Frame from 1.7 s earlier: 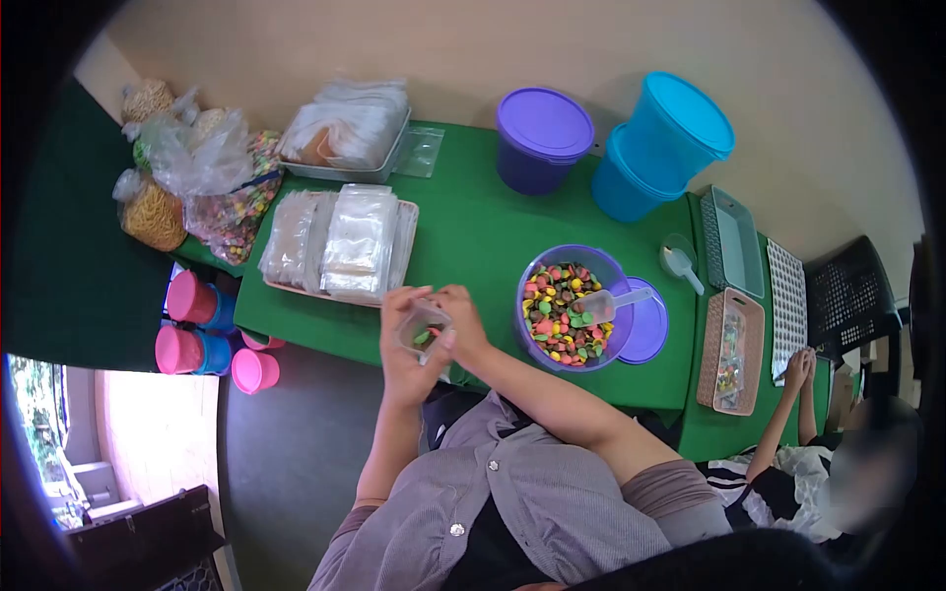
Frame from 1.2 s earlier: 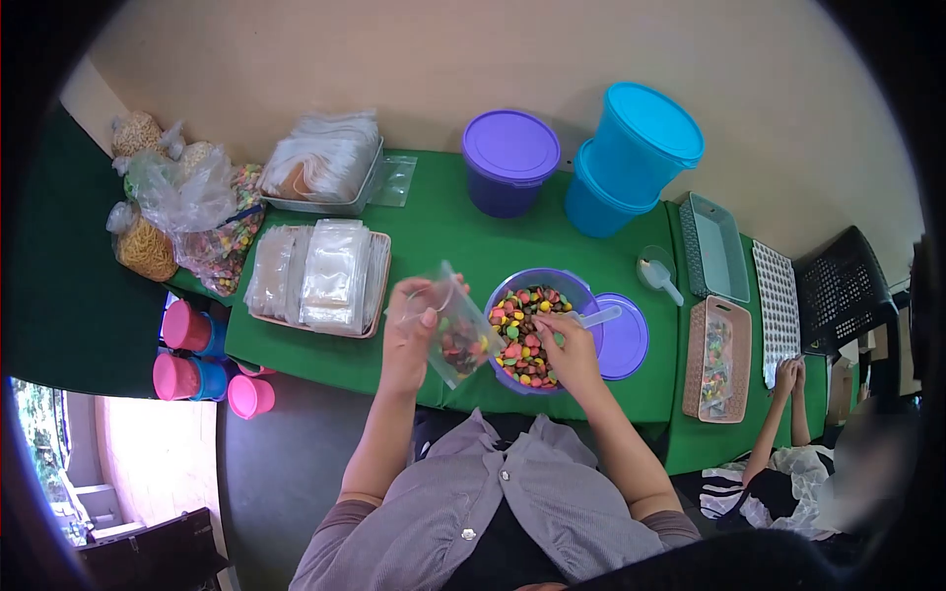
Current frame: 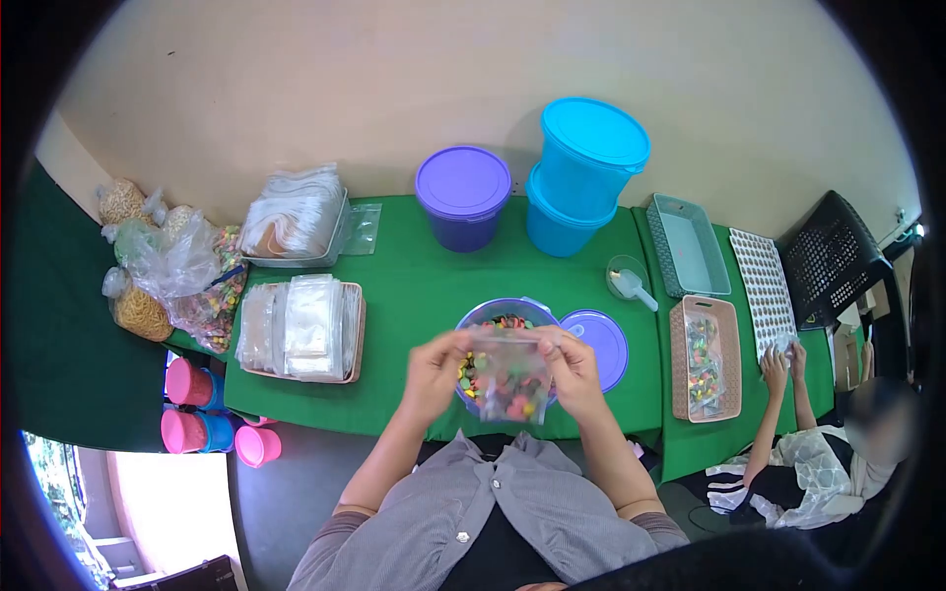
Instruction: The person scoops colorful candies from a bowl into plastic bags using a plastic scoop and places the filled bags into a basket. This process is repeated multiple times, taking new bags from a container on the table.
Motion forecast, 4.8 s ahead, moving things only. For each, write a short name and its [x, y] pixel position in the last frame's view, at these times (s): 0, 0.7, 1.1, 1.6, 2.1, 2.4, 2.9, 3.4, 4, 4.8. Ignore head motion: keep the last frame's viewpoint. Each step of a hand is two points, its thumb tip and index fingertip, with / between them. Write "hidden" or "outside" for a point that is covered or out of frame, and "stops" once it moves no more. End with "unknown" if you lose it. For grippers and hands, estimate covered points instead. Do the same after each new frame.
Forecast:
clear zip bag: [510, 375] [550, 374] [571, 380] [706, 359] [705, 363] [705, 363] hidden hidden hidden hidden
clear zip bag: hidden hidden hidden hidden [314, 322] [387, 313] [479, 356] [499, 358] [492, 363] [493, 384]
left hand: [472, 344]/[485, 339] [526, 363]/[532, 359] [526, 339]/[549, 342] [335, 321]/[311, 306] [317, 356]/[314, 352] [375, 357]/[376, 358] [485, 362]/[429, 295] [495, 372]/[508, 343] [507, 371]/[494, 327] [510, 385]/[504, 371]
right hand: [539, 343]/[521, 335] [554, 363]/[547, 354] [569, 386]/[561, 359] [692, 371]/[705, 369] [646, 305]/[653, 288] [559, 318]/[536, 318] [504, 376]/[496, 368] [514, 369]/[516, 338] [520, 361]/[518, 352] [512, 390]/[523, 341]

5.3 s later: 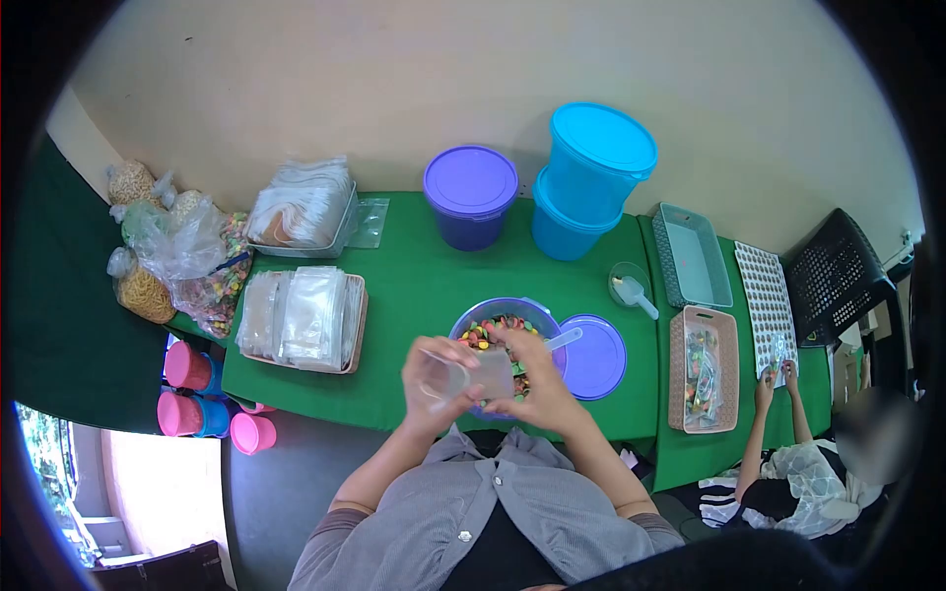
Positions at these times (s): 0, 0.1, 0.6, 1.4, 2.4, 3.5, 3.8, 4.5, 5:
clear plastic scoop: [556, 343] [556, 343] [527, 352] [513, 318] [520, 345] [518, 351] [543, 340] [565, 336] [529, 362]
clear zip bag: [466, 377] [430, 369] [395, 358] [398, 355] [402, 355] [418, 354] [465, 357] [501, 349] [447, 329]
left hand: [485, 390]/[457, 358] [445, 383]/[416, 343] [405, 353]/[389, 324] [414, 348]/[394, 323] [419, 342]/[401, 323] [442, 345]/[422, 323] [489, 374]/[471, 332] [522, 373]/[512, 330] [471, 332]/[450, 306]
right hand: [485, 408]/[489, 344] [523, 358]/[550, 307] [532, 350]/[530, 343] [530, 331]/[523, 322] [526, 339]/[522, 335] [554, 339]/[547, 335] [589, 331]/[581, 323] [585, 335]/[593, 322] [543, 347]/[543, 345]

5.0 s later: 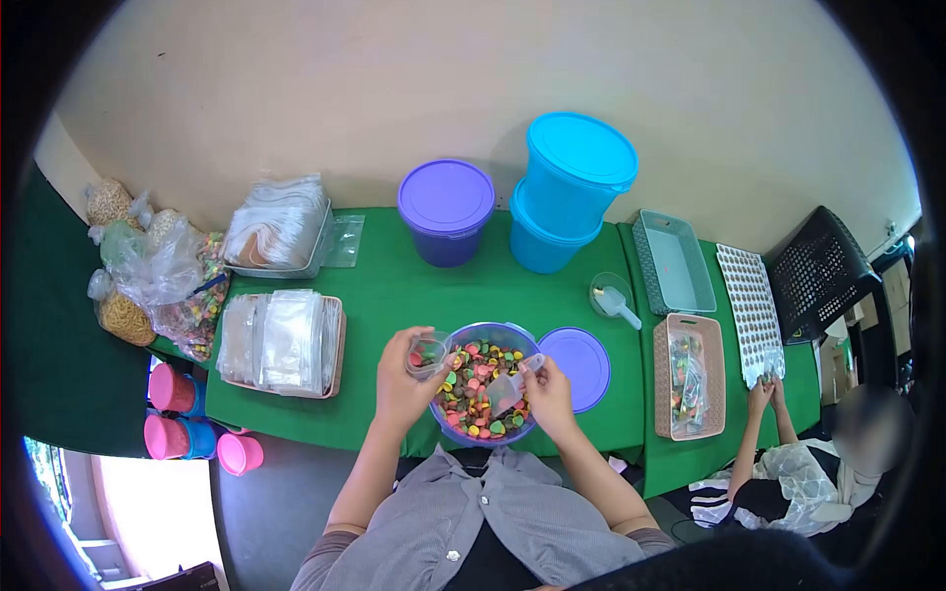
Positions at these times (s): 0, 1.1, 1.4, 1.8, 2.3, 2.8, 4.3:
clear plastic scoop: [511, 384] [522, 360] [547, 369] [511, 388] [527, 373] stops
clear zip bag: [426, 358] [463, 373] [460, 376] [434, 377] [483, 397] [496, 419] hidden
left hand: [450, 359]/[428, 334] [476, 400]/[467, 351] [478, 396]/[462, 345] [411, 361]/[421, 324] [479, 387]/[477, 373] [469, 390]/[478, 378] [454, 392]/[419, 327]
right hand: [525, 368]/[525, 366] [557, 354]/[553, 342] [562, 389]/[578, 370] [532, 368]/[543, 350] [492, 387]/[490, 372] [517, 385]/[504, 385] [478, 410]/[476, 399]

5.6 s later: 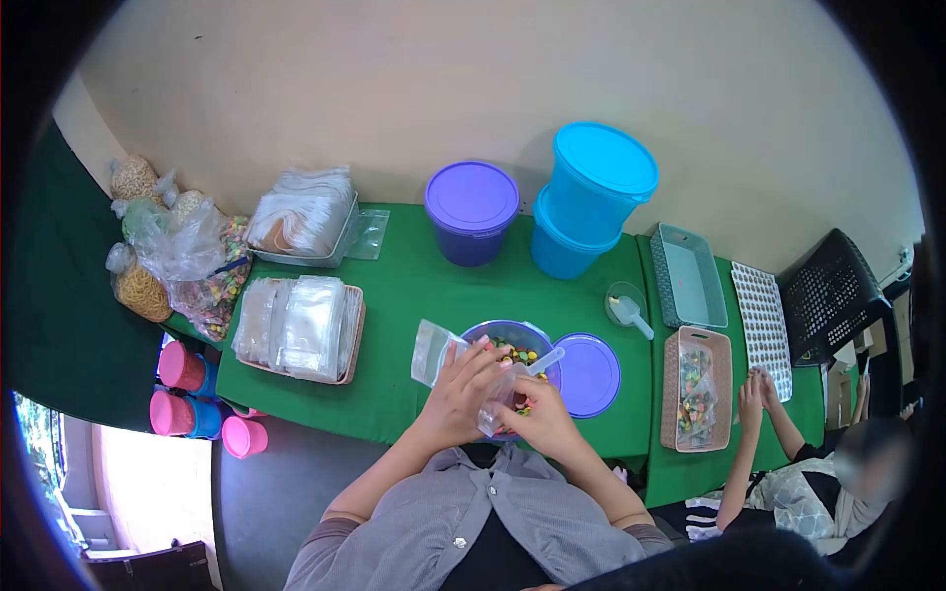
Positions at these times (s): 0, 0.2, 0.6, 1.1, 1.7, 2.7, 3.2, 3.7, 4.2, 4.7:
clear plastic scoop: [542, 362] [542, 362] [542, 362] [510, 382] [493, 342] [489, 380] [493, 359] [507, 363] [551, 364] [549, 358]
clear zip bag: [458, 369] [487, 398] [457, 399] [429, 388] [432, 355] [436, 353] [437, 353] [388, 342] [493, 374] [505, 372]
left hand: [504, 406]/[509, 367] [498, 407]/[499, 372] [497, 414]/[477, 383] [458, 417]/[433, 381] [457, 353]/[437, 337] [461, 349]/[445, 336] [461, 348]/[445, 335] [417, 329]/[388, 317] [516, 397]/[505, 355] [523, 395]/[513, 349]
right hand: [496, 408]/[501, 399] [507, 402]/[518, 400] [477, 422]/[484, 367] [493, 396]/[501, 354] [519, 360]/[516, 351] [492, 376]/[498, 379] [519, 342]/[508, 345] [556, 350]/[541, 350] [609, 343]/[597, 342] [588, 337]/[580, 336]

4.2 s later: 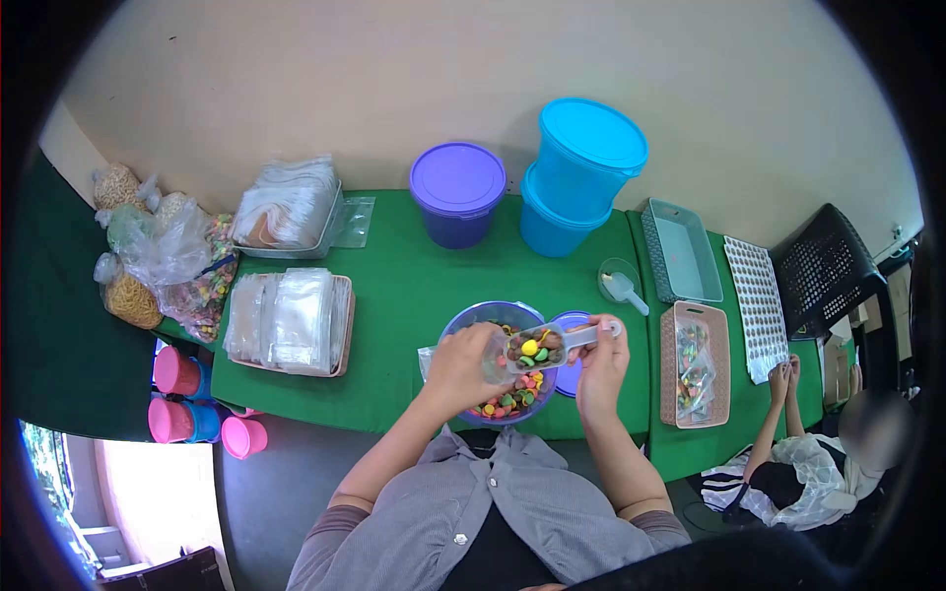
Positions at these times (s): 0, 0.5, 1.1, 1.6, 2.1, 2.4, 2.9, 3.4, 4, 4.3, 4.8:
clear plastic scoop: [547, 344] [544, 339] [517, 355] hidden hidden hidden [511, 353] stops
clear zip bag: [488, 358] [500, 355] [457, 325] [505, 370] [500, 380] [528, 375] [694, 354] [694, 367] hidden hidden hidden
clear zip bag: hidden hidden hidden hidden hidden hidden [300, 312] [310, 310] [470, 345] [508, 367] [485, 359]
left hand: [513, 380]/[499, 337] [520, 378]/[508, 331] [428, 310]/[435, 283] [498, 344]/[499, 341] [483, 349]/[493, 345] [479, 347]/[491, 343] [314, 345]/[305, 325] [288, 329]/[289, 313] [406, 345]/[403, 326] [500, 373]/[488, 328] [480, 362]/[468, 364]
right hand: [606, 321]/[593, 320] [584, 315]/[576, 314] [541, 338]/[539, 335] [510, 358]/[510, 340] [517, 357]/[507, 350] [560, 341]/[542, 332] [687, 358]/[703, 355] [661, 298]/[678, 282] [511, 330]/[512, 301] [532, 342]/[531, 341] [537, 363]/[533, 338]

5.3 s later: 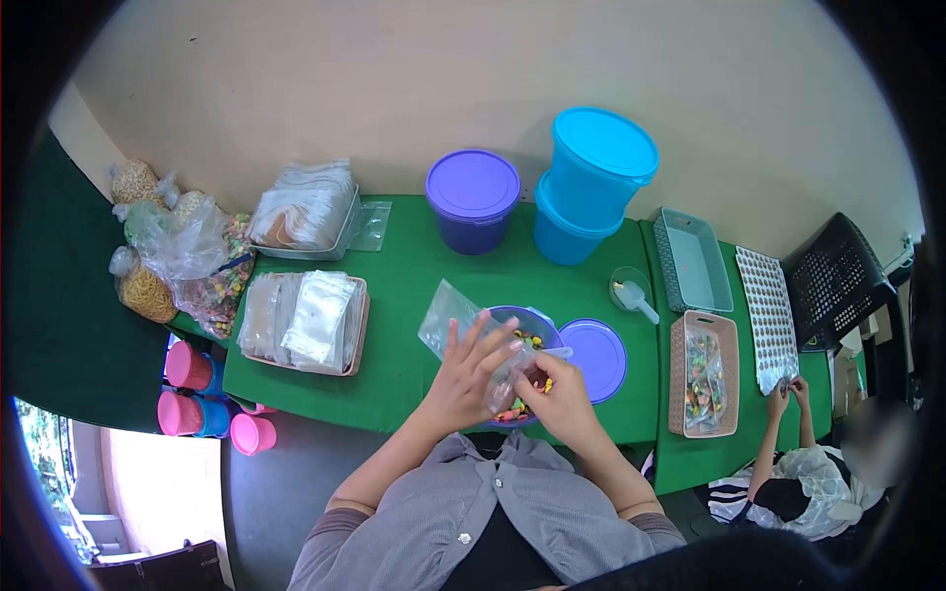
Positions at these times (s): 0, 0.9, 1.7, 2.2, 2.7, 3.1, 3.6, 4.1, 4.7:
clear plastic scoop: [553, 353] [553, 353] [535, 346] [544, 385] [531, 403] [511, 406] [508, 400] [502, 376] [505, 364]
clear zip bag: [466, 340] [460, 380] [447, 354] [452, 355] stops
left hand: [511, 383]/[517, 344] [496, 399]/[470, 364] [470, 359]/[443, 336] [487, 363]/[468, 339] [488, 358]/[470, 338] [488, 359]/[467, 337] [487, 361]/[466, 337] [486, 360]/[465, 338] [479, 357]/[458, 337]
right hand: [518, 380]/[523, 380] [469, 417]/[473, 356] [552, 368]/[542, 348] [550, 382]/[549, 378] [539, 402]/[536, 394] [520, 408]/[511, 397] [515, 399]/[509, 392] [511, 371]/[508, 364] [527, 357]/[519, 355]

